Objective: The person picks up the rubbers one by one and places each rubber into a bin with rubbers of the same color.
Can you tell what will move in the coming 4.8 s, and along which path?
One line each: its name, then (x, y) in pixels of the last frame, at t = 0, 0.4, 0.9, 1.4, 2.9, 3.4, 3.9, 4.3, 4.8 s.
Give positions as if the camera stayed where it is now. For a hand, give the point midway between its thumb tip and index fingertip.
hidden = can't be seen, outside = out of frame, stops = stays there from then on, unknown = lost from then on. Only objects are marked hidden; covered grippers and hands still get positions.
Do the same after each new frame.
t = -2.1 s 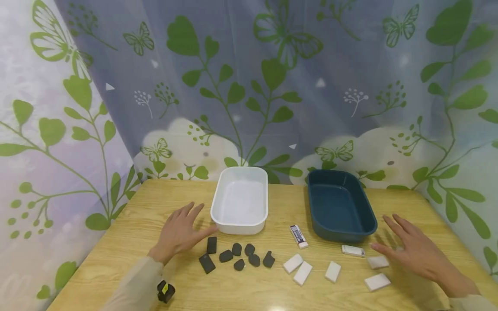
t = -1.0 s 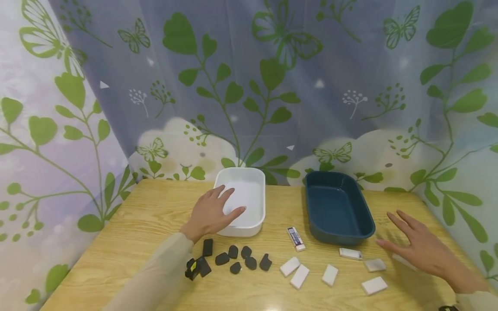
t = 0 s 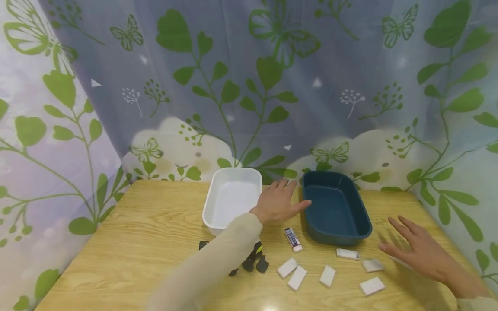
white rectangular rubber: (401, 260) (401, 260) (401, 260) (401, 260) (339, 216) (329, 226) stops
left hand: (299, 191) (306, 191) (302, 194) (304, 197) stops
right hand: (379, 226) (384, 229) (394, 235) (394, 250) (334, 214) (325, 223) (325, 219) (354, 232) (361, 262)

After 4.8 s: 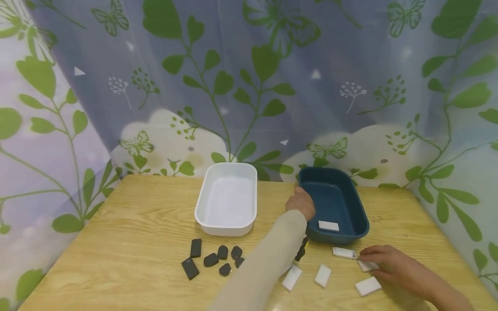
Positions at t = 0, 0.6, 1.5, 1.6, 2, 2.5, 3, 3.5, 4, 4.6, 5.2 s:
white rectangular rubber: (368, 265) (364, 260) (341, 211) (340, 213) (339, 219) (341, 223) stops
white rectangular rubber: (368, 286) (368, 286) (368, 286) (368, 286) (368, 286) (368, 286) (368, 286) (368, 286) (366, 287) (362, 264) (330, 209)
right hand: (357, 261) (357, 258) (333, 212) (333, 213) (335, 215) (334, 211) (342, 216) (358, 275) (356, 284) (352, 261) (324, 206)

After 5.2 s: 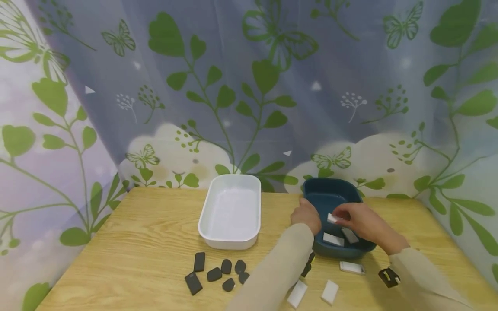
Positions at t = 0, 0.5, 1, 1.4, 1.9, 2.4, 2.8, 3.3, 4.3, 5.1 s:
white rectangular rubber: (335, 219) (327, 227) stops
white rubber in white sleeve: (352, 267) (352, 267) (352, 267) (352, 267) (352, 267) (351, 268) (356, 267) (353, 212) (336, 218) (337, 218)
right hand: (328, 217) (320, 224) (329, 222) (350, 233) (349, 267) (346, 268) (352, 264) (351, 213) (332, 216) (334, 211)

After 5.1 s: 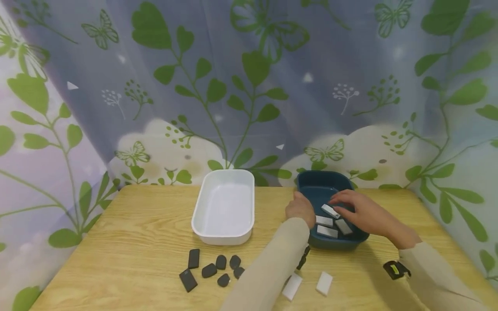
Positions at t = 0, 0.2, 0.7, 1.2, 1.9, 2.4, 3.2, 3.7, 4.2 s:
white rectangular rubber: (324, 282) (324, 282) (324, 282) (324, 285) (339, 255) (332, 202) (323, 209) (318, 213) (318, 213)
right hand: (327, 205) (333, 214) (323, 276) (318, 283) (332, 255) (328, 203) (310, 210) (324, 198) (345, 190)

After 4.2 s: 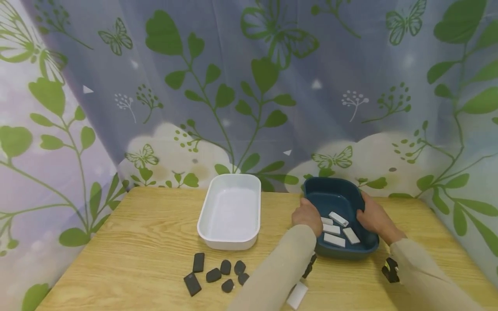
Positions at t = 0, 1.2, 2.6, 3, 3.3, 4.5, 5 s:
white rubber in dark printed sleeve: hidden (295, 252) (324, 201) (325, 206) (325, 209) (319, 210) (319, 210)
left hand: (307, 212) (290, 242) (317, 198) (318, 201) (317, 204) (294, 255) (289, 275)

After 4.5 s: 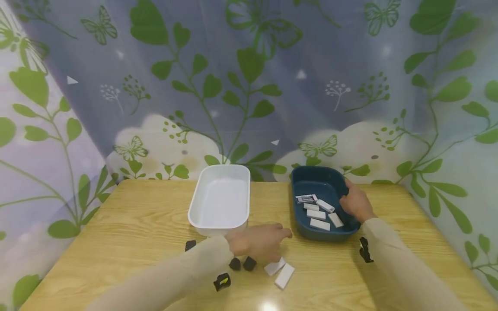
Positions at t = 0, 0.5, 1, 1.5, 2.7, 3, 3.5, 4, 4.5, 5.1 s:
white rectangular rubber: (275, 266) (275, 266) (280, 264) (294, 207) (303, 219) stops
white rectangular rubber: (285, 276) (285, 276) (285, 276) (285, 276) (285, 276) (285, 276) (285, 276) (292, 274) (297, 216) (318, 203)
left hand: (282, 240) (277, 259) (279, 260) (293, 206) (313, 212) (310, 200) (294, 230) (292, 268) (295, 214) (315, 199)

